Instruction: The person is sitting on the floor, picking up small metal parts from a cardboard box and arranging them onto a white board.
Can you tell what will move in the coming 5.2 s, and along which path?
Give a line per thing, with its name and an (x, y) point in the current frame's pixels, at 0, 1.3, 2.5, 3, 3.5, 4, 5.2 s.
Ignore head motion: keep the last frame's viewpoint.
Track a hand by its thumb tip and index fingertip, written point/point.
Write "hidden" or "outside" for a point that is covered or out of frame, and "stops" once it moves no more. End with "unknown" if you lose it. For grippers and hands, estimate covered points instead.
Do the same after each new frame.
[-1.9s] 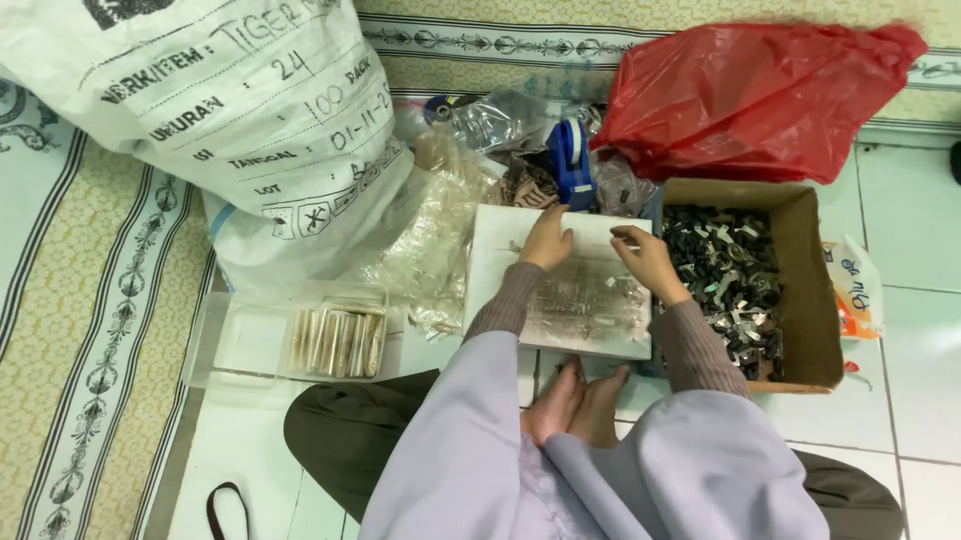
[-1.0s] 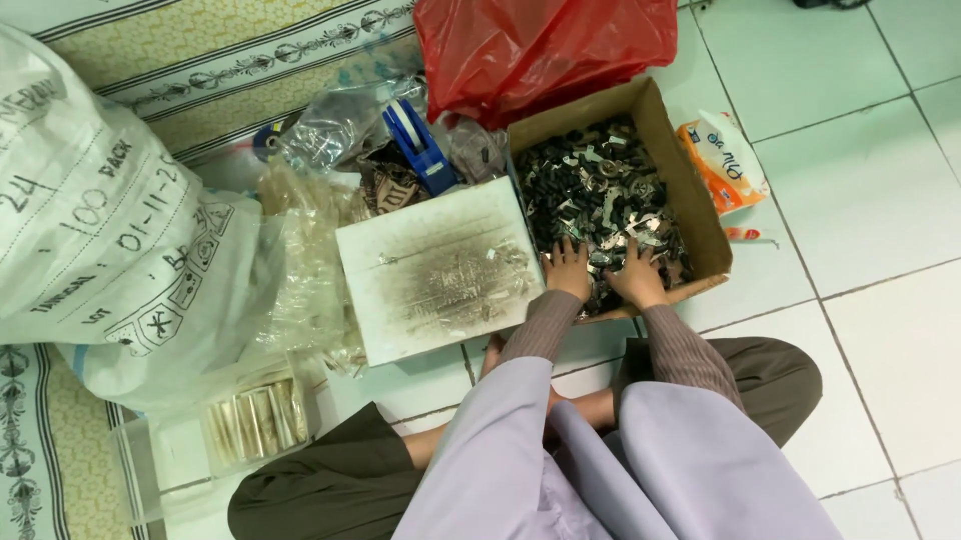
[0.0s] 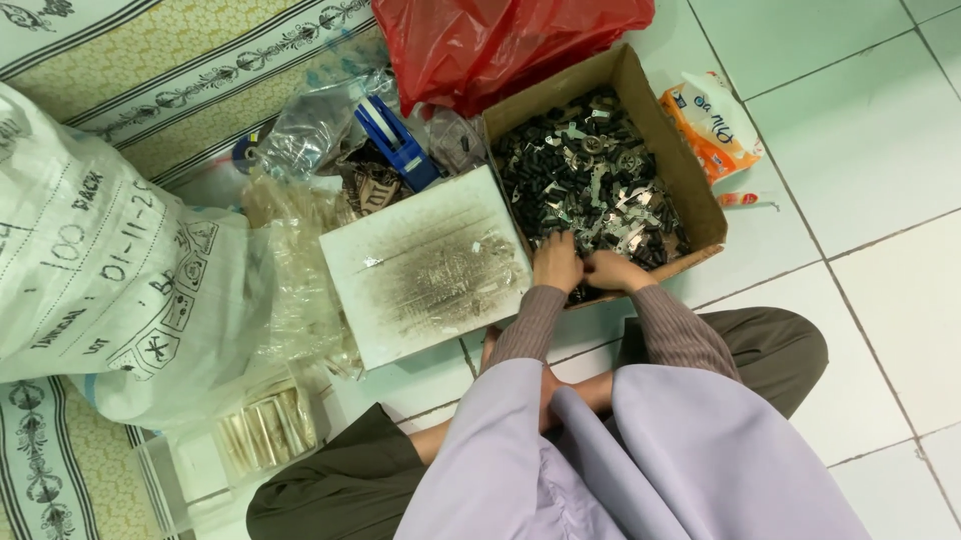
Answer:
left hand: (577, 259)/(570, 242) (572, 260)/(567, 225) (566, 261)/(569, 228) (566, 261)/(570, 225) (573, 249)/(563, 225) (587, 211)/(584, 204) (590, 213)/(587, 212)
right hand: (576, 278)/(582, 279) (591, 230)/(600, 208) (612, 213)/(616, 194) (581, 246)/(581, 216) (593, 246)/(589, 225) (584, 205)/(592, 192) (590, 201)/(584, 197)

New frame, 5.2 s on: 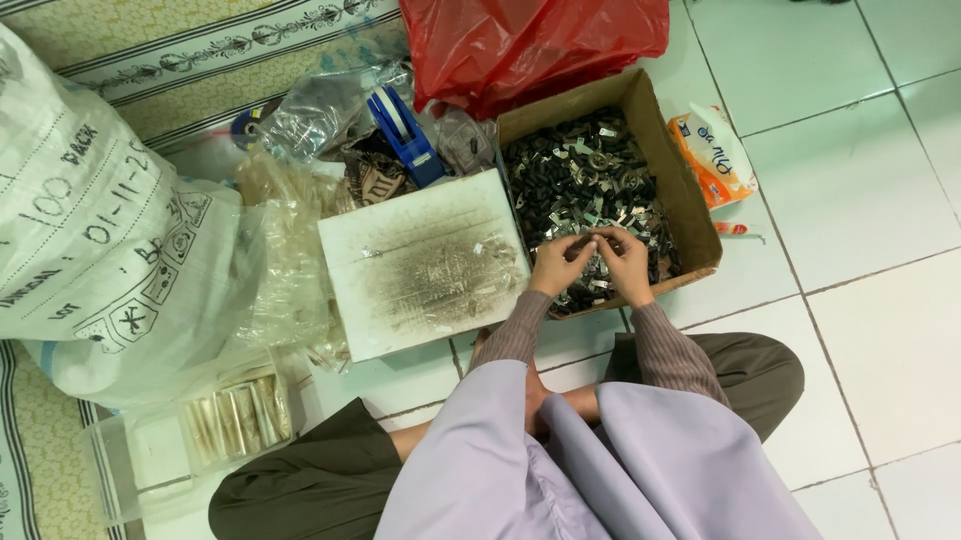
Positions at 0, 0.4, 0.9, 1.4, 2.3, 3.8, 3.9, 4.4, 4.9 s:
small silver metal clip: (592, 235) (570, 248) (483, 249) (466, 250) (481, 249) (485, 228) (485, 228) (475, 213) (475, 213)
left hand: (595, 246)/(591, 244) (567, 256)/(571, 249) (477, 259)/(473, 248) (459, 253)/(457, 250) (468, 259)/(461, 258) (479, 253)/(474, 238) (477, 252)/(473, 236) (472, 252)/(463, 233) (529, 221)/(524, 206)
right hand: (595, 234)/(590, 229) (575, 249)/(576, 237) (482, 251)/(484, 237) (467, 255)/(465, 246) (477, 234)/(473, 233) (487, 226)/(483, 219) (489, 227)/(481, 218) (489, 232)/(471, 218) (580, 232)/(582, 222)

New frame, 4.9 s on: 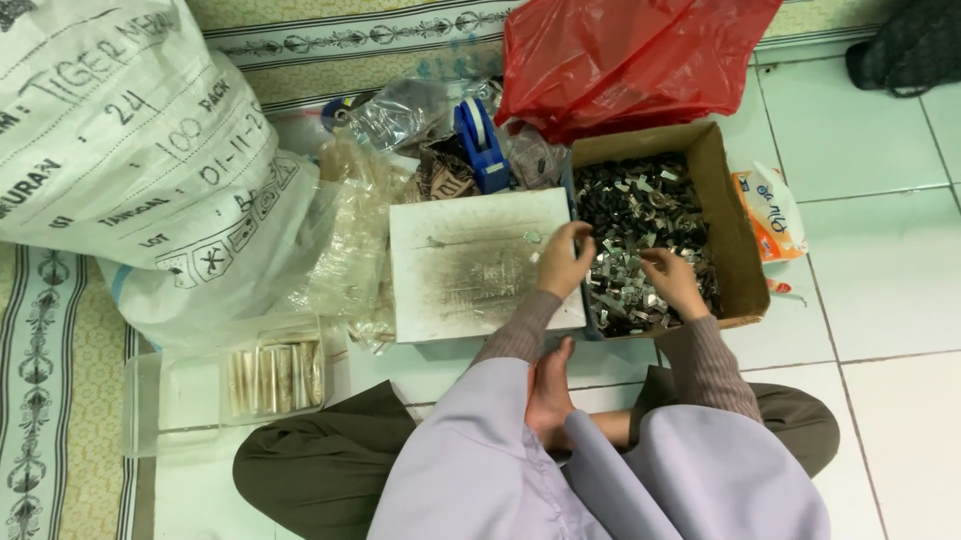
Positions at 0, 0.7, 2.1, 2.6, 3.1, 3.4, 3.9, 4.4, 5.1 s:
small silver metal clip: hidden hidden (639, 262) (620, 245) (628, 243) (636, 255) (644, 251) (644, 256) (534, 238)
left hand: (592, 241)/(590, 228) (604, 292)/(605, 294) (642, 265)/(640, 258) (626, 245)/(621, 241) (638, 246)/(629, 239) (639, 248)/(637, 247) (642, 257)/(639, 250) (645, 257)/(642, 254) (515, 234)/(503, 225)
right hand: (638, 261)/(640, 252) (623, 297)/(625, 276) (655, 260)/(659, 246) (666, 249)/(672, 247) (661, 249)/(659, 251) (640, 258)/(639, 256) (657, 250)/(658, 252) (649, 256)/(646, 253) (537, 238)/(535, 233)

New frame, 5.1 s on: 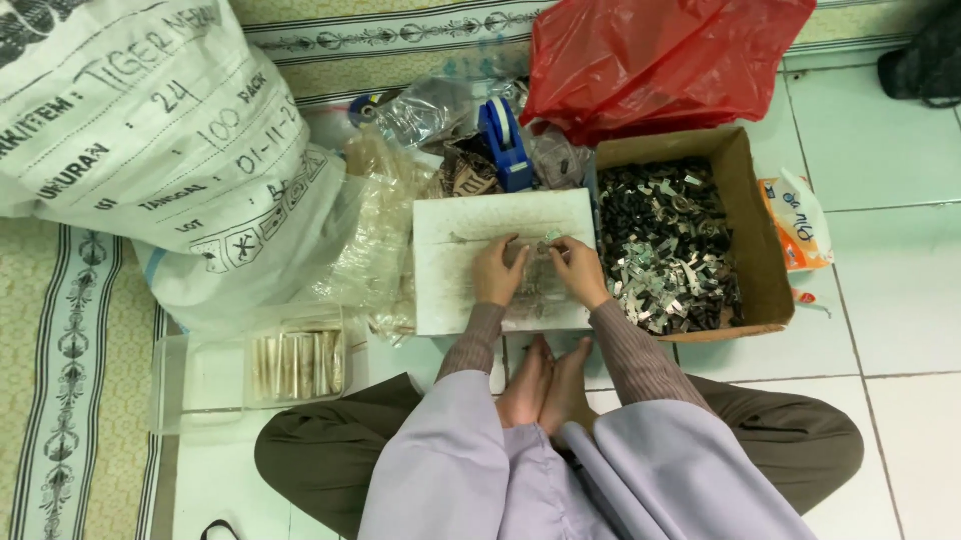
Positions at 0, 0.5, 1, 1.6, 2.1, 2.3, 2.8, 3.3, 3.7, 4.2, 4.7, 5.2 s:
small silver metal clip: (547, 249) (532, 245) (527, 237) stops
left hand: (527, 245)/(515, 236) (527, 268)/(520, 243) (530, 271)/(526, 254) (521, 264)/(516, 246) (628, 312)/(625, 313) (620, 318)/(622, 300) (617, 315)/(613, 315) (657, 283)/(652, 280) (660, 266)/(654, 265) (659, 265)/(654, 265) (661, 272)/(658, 268) (671, 275)/(667, 266)
right hand: (549, 250)/(548, 245) (537, 244)/(537, 235) (550, 257)/(545, 243) (609, 259)/(613, 239) (635, 314)/(644, 295) (636, 312)/(648, 285) (634, 318)/(640, 303) (661, 263)/(660, 261) (670, 265)/(671, 259) (676, 265)/(683, 257) (668, 269)/(674, 257) (673, 269)/(672, 265)

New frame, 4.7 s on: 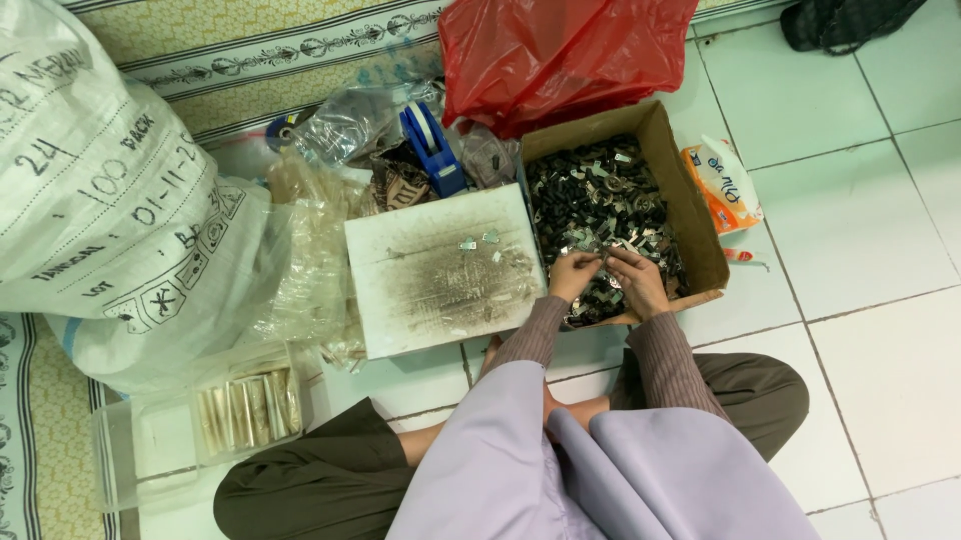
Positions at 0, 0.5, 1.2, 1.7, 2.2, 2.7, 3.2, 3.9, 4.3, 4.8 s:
small silver metal clip: (604, 256) (608, 258) (441, 252) (424, 260) (421, 260) (416, 259) (423, 253) (431, 246) stops
left hand: (601, 261)/(598, 257) (608, 264)/(605, 255) (448, 251)/(444, 248) (434, 265)/(428, 259) (428, 271)/(426, 267) (429, 260)/(422, 250) (442, 255)/(431, 243) (579, 294)/(573, 270) (579, 298)/(574, 280) (580, 300)/(575, 288)
right hand: (604, 259)/(609, 245) (610, 258)/(609, 253) (485, 254)/(485, 234) (447, 281)/(452, 253) (446, 281)/(454, 252) (446, 282)/(452, 254) (574, 223)/(581, 209) (585, 286)/(601, 257) (588, 288)/(603, 264) (587, 293)/(601, 275)

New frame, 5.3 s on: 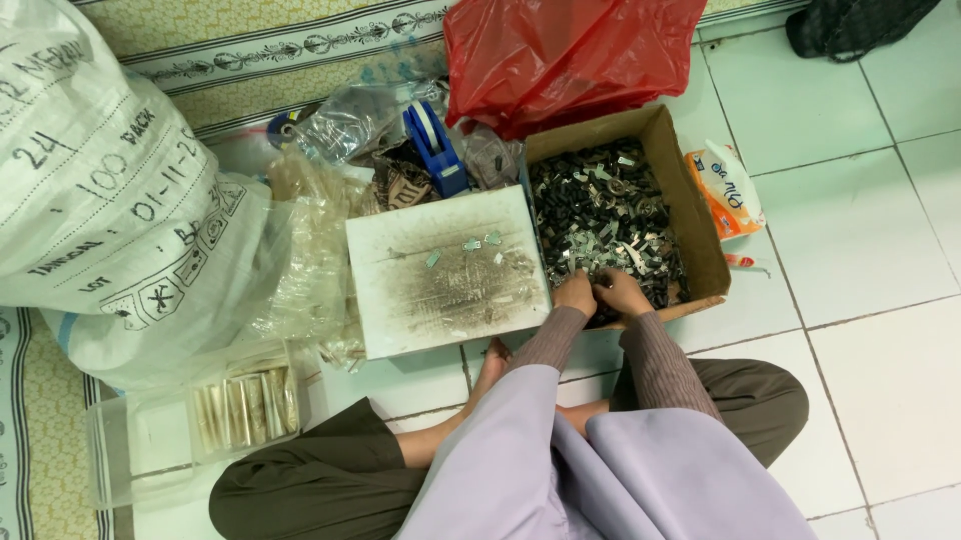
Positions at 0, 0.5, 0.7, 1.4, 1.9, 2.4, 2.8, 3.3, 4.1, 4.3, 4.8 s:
small silver metal clip: hidden hidden hidden hidden (592, 255) (590, 243) (590, 242) (601, 253) (602, 254) (603, 258) (516, 268)
left hand: (586, 294)/(580, 280) (583, 252)/(584, 249) (594, 250)/(591, 249) (578, 293)/(578, 291) (591, 259)/(587, 257) (593, 249)/(582, 238) (586, 248)/(582, 243) (595, 260)/(594, 256) (600, 257)/(604, 250) (599, 256)/(602, 251) (514, 273)/(510, 265)
right hand: (592, 285)/(595, 278) (614, 252)/(617, 244) (635, 250)/(655, 242) (599, 287)/(594, 270) (604, 252)/(603, 247) (596, 263)/(634, 239) (596, 249)/(600, 238) (610, 248)/(611, 245) (606, 253)/(611, 255) (605, 255)/(608, 254) (558, 268)/(555, 265)

